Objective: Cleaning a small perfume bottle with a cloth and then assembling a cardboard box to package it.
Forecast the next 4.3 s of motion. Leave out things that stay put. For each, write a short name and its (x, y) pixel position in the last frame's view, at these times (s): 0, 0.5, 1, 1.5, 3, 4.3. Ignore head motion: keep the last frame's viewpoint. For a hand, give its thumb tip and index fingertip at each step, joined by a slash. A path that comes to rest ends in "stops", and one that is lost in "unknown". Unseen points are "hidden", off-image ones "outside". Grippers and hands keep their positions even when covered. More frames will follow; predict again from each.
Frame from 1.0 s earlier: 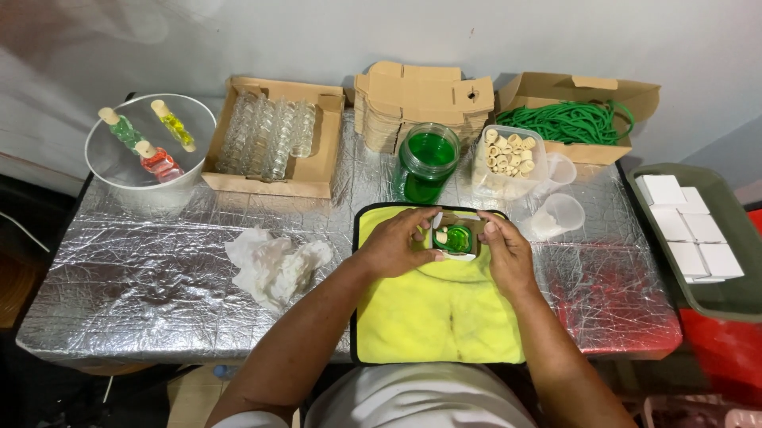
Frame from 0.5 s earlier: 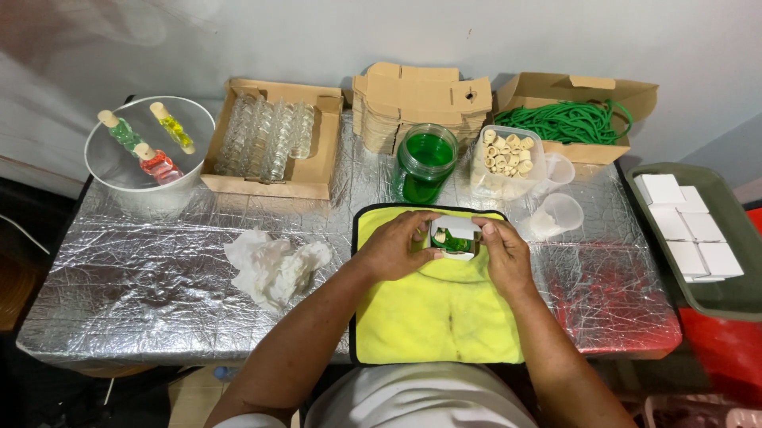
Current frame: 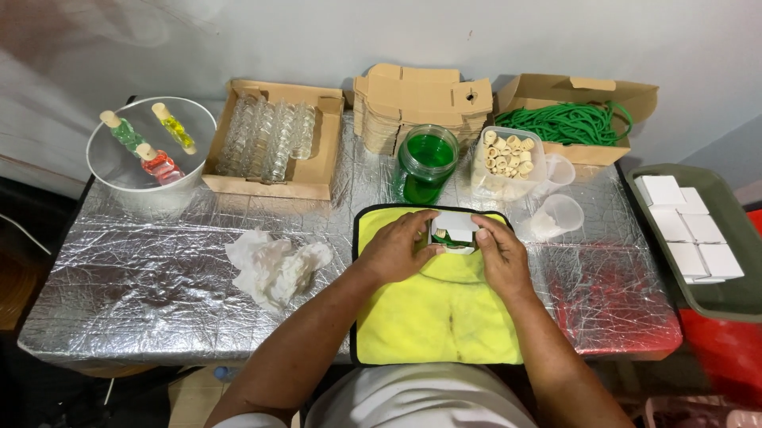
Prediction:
left hand: (440, 252)/(435, 213) (439, 245)/(435, 216) (439, 235)/(435, 213) (439, 235)/(435, 212) (424, 237)/(421, 233) (428, 232)/(422, 234)
right hand: (482, 232)/(473, 218) (472, 236)/(470, 223) (465, 243)/(470, 221) (463, 242)/(470, 221) (466, 249)/(473, 225) (466, 251)/(474, 236)

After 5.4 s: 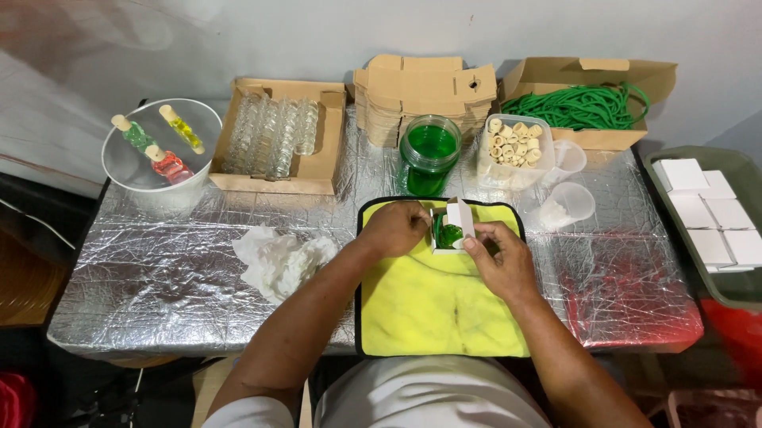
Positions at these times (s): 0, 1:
left hand: (425, 226)/(429, 224) (435, 226)/(420, 239)

